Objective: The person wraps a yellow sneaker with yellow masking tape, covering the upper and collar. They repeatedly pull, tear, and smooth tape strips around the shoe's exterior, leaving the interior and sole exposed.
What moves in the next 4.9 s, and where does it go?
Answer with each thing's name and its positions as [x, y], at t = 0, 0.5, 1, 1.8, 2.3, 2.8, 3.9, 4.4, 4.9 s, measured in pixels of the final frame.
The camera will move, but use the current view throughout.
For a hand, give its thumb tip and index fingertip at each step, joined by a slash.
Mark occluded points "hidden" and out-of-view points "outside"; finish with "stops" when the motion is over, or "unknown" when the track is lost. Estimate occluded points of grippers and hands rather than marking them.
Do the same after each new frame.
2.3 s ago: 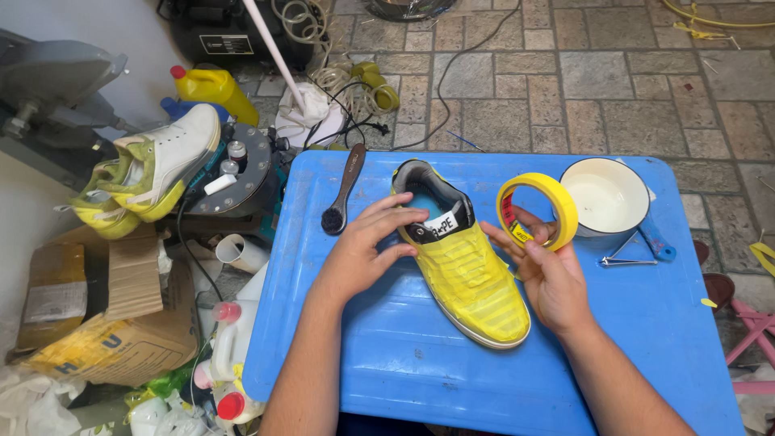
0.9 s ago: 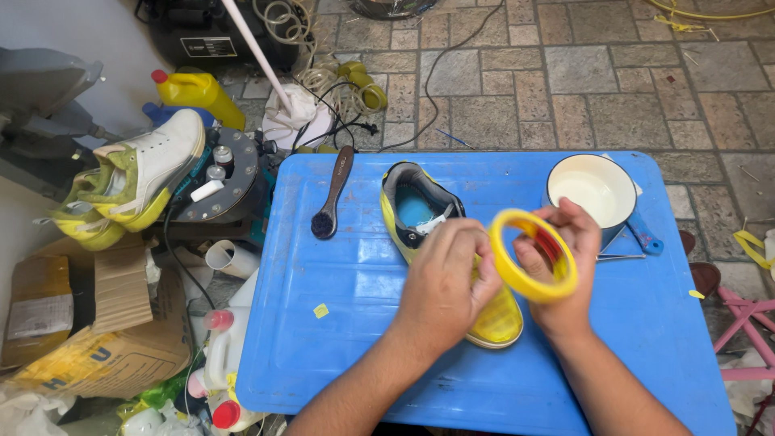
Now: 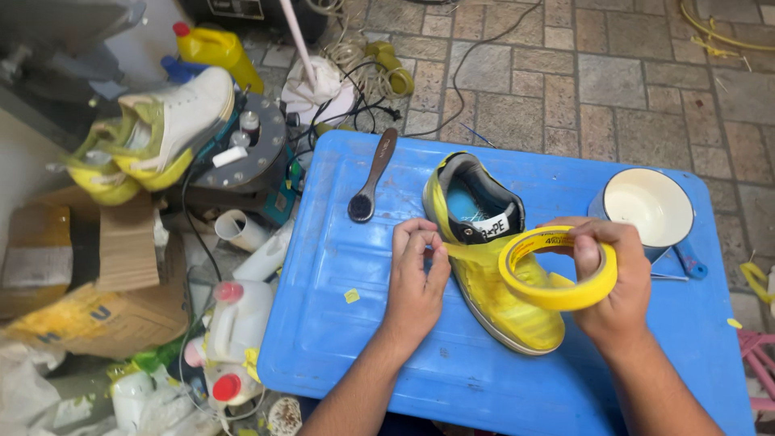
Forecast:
yellow tape-covered sneaker: [490, 257] [490, 257] [490, 257] [490, 257] [492, 260] [491, 261] [491, 268] [476, 268] [479, 269]
roll of yellow masking tape: [557, 268] [545, 262] [543, 259] [533, 272] [537, 282] [550, 271] [567, 262] [557, 254] [541, 246]
left hand: [443, 249]/[440, 245] [441, 242]/[440, 241] [442, 239]/[438, 239] [436, 229]/[445, 201] [501, 222]/[483, 234] [483, 261]/[488, 230] [500, 257]/[490, 240] [489, 259]/[473, 244] [486, 259]/[473, 241]
right hand: [581, 237]/[580, 233] [563, 227]/[559, 225] [558, 230]/[564, 230] [537, 239]/[546, 231] [543, 247]/[556, 238] [558, 238]/[557, 228] [589, 230]/[585, 231] [560, 253]/[566, 242] [549, 254]/[546, 234]

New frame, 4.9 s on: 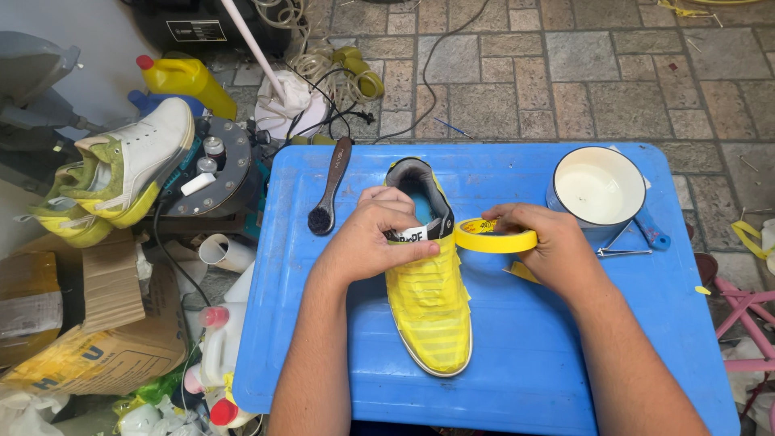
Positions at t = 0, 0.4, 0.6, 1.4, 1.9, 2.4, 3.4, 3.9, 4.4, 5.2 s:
yellow tape-covered sneaker: [426, 269] [428, 270] [434, 269] [458, 267] [458, 267] [458, 267] [458, 267] [458, 267] [448, 271] [444, 263]
roll of yellow masking tape: [495, 235] [490, 233] [486, 231] [489, 228] [497, 222] [491, 218] [490, 212] [497, 235] [496, 234] [497, 224]
small blade with yellow-taped grip: [522, 271] [522, 271] [522, 271] [524, 268] [525, 266] [496, 242] [475, 247] [504, 282] [503, 291] [503, 291]
left hand: [435, 258]/[423, 241] [438, 253]/[416, 243] [450, 244]/[430, 223] [520, 281]/[523, 229] [496, 243]/[493, 220] [497, 237]/[488, 219] [494, 232]/[487, 215] [469, 209]/[449, 162] [463, 229]/[437, 189] [475, 191]/[450, 168]
right hand: [504, 243]/[498, 223] [510, 238]/[491, 215] [503, 233]/[493, 216] [519, 253]/[526, 220] [516, 278]/[538, 271] [485, 259]/[496, 242] [474, 255]/[480, 247] [491, 290]/[505, 269] [488, 277]/[504, 260] [499, 265]/[497, 245]

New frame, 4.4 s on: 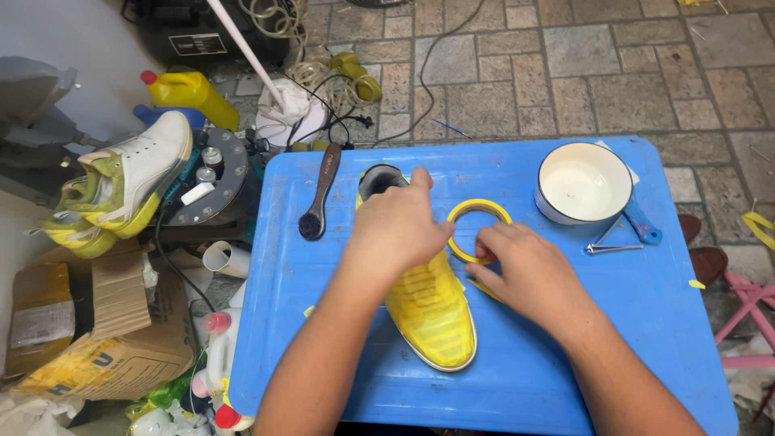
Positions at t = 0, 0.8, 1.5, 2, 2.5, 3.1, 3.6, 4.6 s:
roll of yellow masking tape: [480, 231] [483, 221] [465, 226] [465, 238] [468, 278] [461, 255] [452, 244] [458, 248]
left hand: [444, 227]/[418, 188] [452, 189]/[427, 168] [425, 256]/[409, 214] [413, 273]/[407, 259] [389, 274]/[393, 274] [355, 240]/[364, 239] [357, 231]/[367, 229] [361, 242]/[367, 205]
right hand: [471, 274]/[485, 256] [483, 261]/[481, 242] [457, 268]/[462, 237] [441, 292]/[437, 259] [461, 250]/[466, 241] [456, 241]/[477, 239] [451, 232]/[462, 219] [446, 235]/[477, 226]

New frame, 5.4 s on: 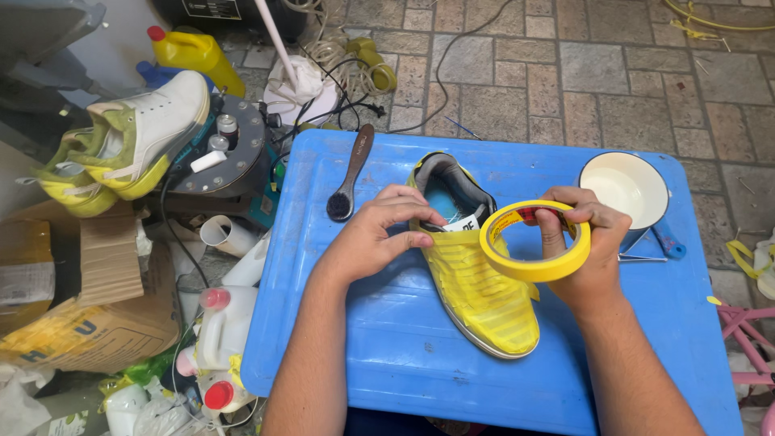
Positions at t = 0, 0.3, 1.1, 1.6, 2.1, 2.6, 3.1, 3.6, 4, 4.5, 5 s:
yellow tape-covered sneaker: [472, 257] [474, 259] [472, 260] [460, 268] [451, 268] [446, 270] [445, 271] [450, 270] [437, 269] [444, 272] [449, 271]
roll of yellow masking tape: [534, 240] [542, 228] [539, 235] [542, 237] [529, 236] [528, 232] [521, 231] [512, 229] [505, 235] [503, 234] [511, 228]
left hand: [431, 250]/[440, 224] [451, 252]/[449, 224] [476, 243]/[468, 226] [472, 251]/[462, 238] [470, 256]/[455, 236] [469, 265]/[451, 244] [468, 267]/[450, 241] [490, 243]/[457, 227] [479, 243]/[462, 223] [477, 227]/[453, 208] [497, 248]/[496, 229]
right hand: [540, 213]/[580, 212] [549, 207]/[584, 202] [527, 217]/[581, 212] [550, 205]/[588, 215] [532, 216]/[557, 221] [535, 215]/[548, 226] [543, 235]/[538, 225] [537, 245]/[523, 225] [534, 250]/[522, 232] [517, 273]/[513, 242] [536, 277]/[550, 235]

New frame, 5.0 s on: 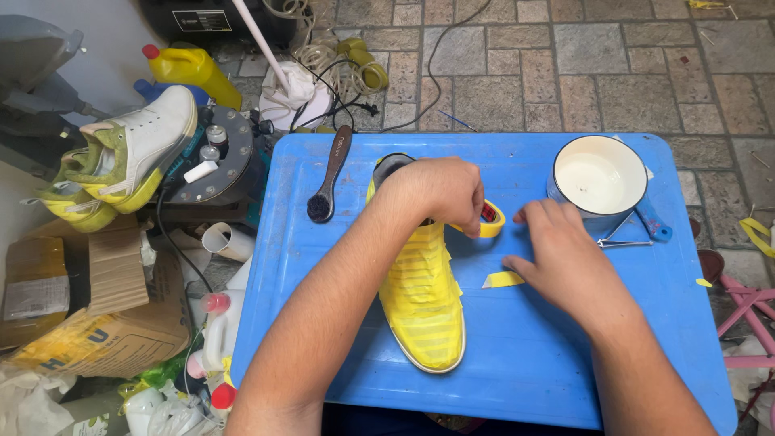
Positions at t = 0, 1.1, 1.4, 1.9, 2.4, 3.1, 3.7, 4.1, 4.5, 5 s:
yellow tape-covered sneaker: [417, 266] [417, 266] [417, 266] [417, 266] [417, 266] [408, 265] [403, 264] [399, 264] [408, 270] [411, 266]
roll of yellow masking tape: [480, 218] [475, 206] [476, 206] [475, 204] [477, 207] [475, 214] [499, 208] stops
small blade with yellow-taped grip: [503, 280] [467, 238] [463, 226] [460, 222] [472, 250] hidden hidden hidden hidden hidden
left hand: [468, 239]/[468, 221] [480, 223]/[474, 212] [470, 216]/[472, 209] [473, 213]/[476, 209] [485, 222]/[486, 205] [412, 223]/[401, 177] [409, 201]/[393, 176] [406, 211]/[391, 178] [410, 206]/[408, 182] [400, 197]/[404, 173]
right hand: [508, 266]/[520, 223] [466, 257]/[479, 235] [459, 240]/[475, 226] [459, 236]/[463, 218] [478, 265]/[483, 249] [469, 252]/[475, 239] [447, 256]/[443, 217] [439, 262]/[433, 222] [433, 273]/[426, 224] [431, 276]/[443, 209]

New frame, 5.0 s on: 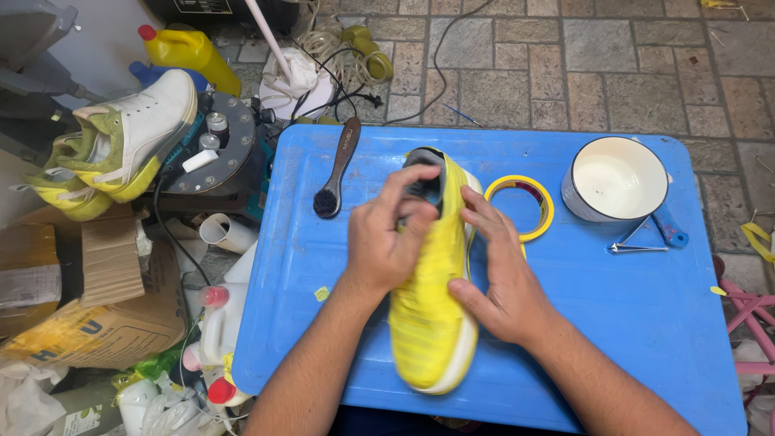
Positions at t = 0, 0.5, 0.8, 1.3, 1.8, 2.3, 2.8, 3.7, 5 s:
yellow tape-covered sneaker: [434, 271] [444, 263] [440, 261] [480, 245] [480, 236] stops
roll of yellow masking tape: [518, 208] [518, 208] [518, 202] [517, 190] [533, 203] [506, 214] [510, 218] [504, 235] [493, 237]
left hand: [425, 198]/[426, 172] [395, 198]/[419, 184] [358, 193]/[402, 175] [427, 185]/[424, 179] [493, 230]/[491, 212] [466, 229]/[460, 212] [403, 209]/[400, 207] [415, 215]/[417, 220] [427, 237]/[417, 214]
right hand: [453, 281]/[468, 212] [509, 252]/[485, 219] [522, 241]/[518, 221] [529, 234]/[529, 209] [495, 247]/[516, 216] [498, 236]/[514, 220] [539, 219]/[545, 208] [525, 233]/[554, 209] [510, 220]/[526, 207]

